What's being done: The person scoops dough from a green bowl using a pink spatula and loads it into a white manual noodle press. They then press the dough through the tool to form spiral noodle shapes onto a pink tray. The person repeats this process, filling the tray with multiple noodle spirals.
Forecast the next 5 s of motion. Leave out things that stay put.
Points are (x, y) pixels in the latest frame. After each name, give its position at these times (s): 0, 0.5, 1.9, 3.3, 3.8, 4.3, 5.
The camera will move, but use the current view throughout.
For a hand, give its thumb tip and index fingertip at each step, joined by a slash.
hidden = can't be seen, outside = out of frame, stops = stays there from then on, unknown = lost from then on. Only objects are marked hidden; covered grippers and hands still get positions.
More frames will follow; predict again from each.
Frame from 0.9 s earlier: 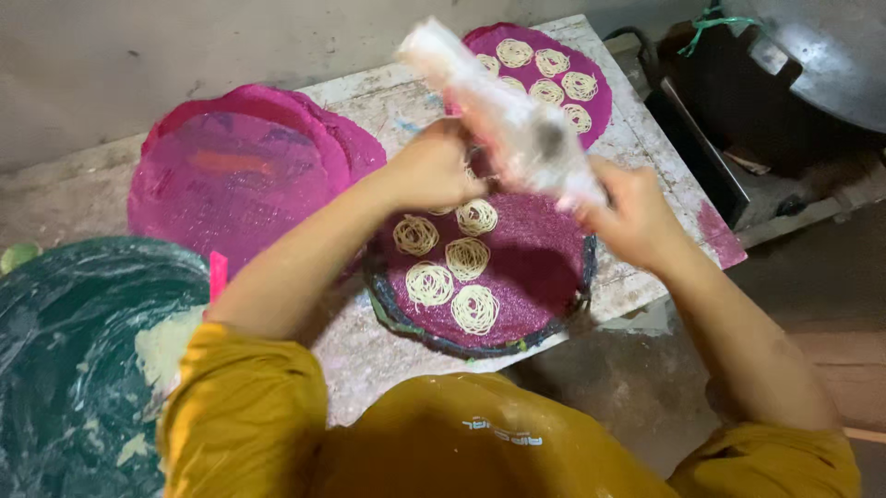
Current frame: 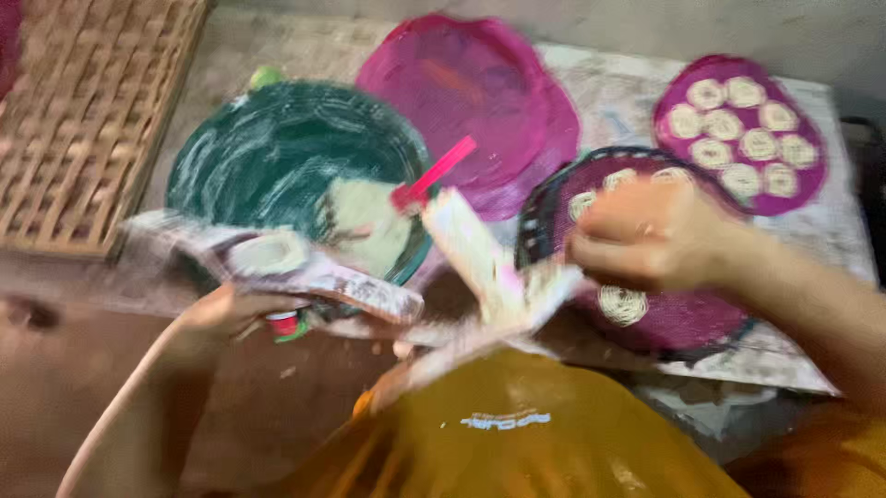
white manual noodle press: (374, 284) (212, 240) (308, 231) (291, 203) (306, 195) (250, 173) (172, 138)
small dough-covered metal spatula: (353, 231) (315, 192) (368, 218) (313, 208) (289, 213) (302, 200) (329, 224)
left hand: (305, 299)/(325, 268) (243, 254)/(240, 249) (322, 253)/(279, 193) (299, 210)/(274, 168) (320, 217)/(291, 164) (264, 177)/(199, 139) (212, 152)/(197, 135)
right hand: (584, 266)/(581, 250) (358, 242)/(350, 213) (389, 225)/(396, 220) (399, 216)/(380, 203) (351, 226)/(331, 207) (339, 226)/(314, 204) (376, 243)/(363, 226)

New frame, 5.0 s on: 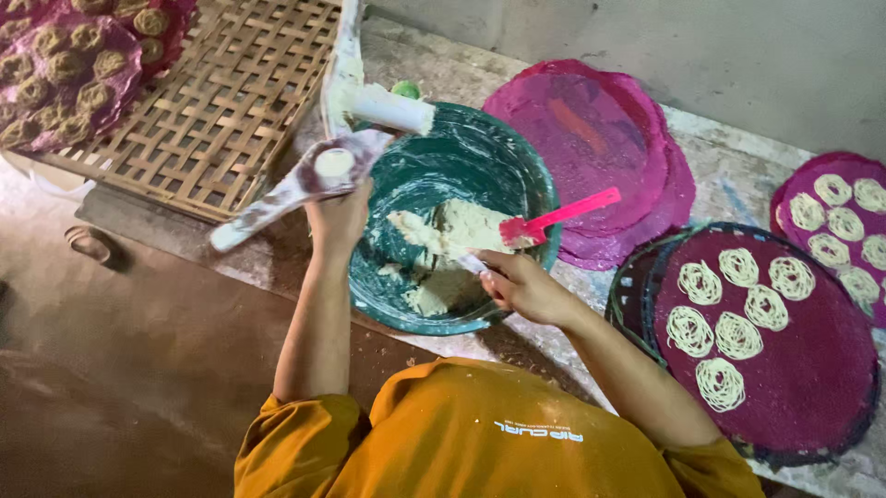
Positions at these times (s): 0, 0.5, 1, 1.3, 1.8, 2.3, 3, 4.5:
white manual noodle press: (339, 145) (751, 349) (800, 403) (814, 390) outside (782, 427) (762, 396) (799, 407)
small dough-covered metal spatula: (446, 249) (451, 295) stops
pink mesh tray with dark rim: (761, 343) (761, 343) (761, 343) (761, 343) (712, 342) (777, 355) stops
left hand: (370, 164)/(358, 146) (663, 373)/(678, 336) (778, 435)/(797, 403) (733, 362)/(733, 306) (631, 317)/(631, 270) (716, 294)/(773, 289) (700, 286)/(715, 289) (729, 307)/(773, 311)
right hand: (487, 278)/(472, 257) outside (869, 486)/outside outside/(787, 435) outside (881, 493)/(759, 471) (825, 448)/(792, 493) (864, 471)/(786, 482)

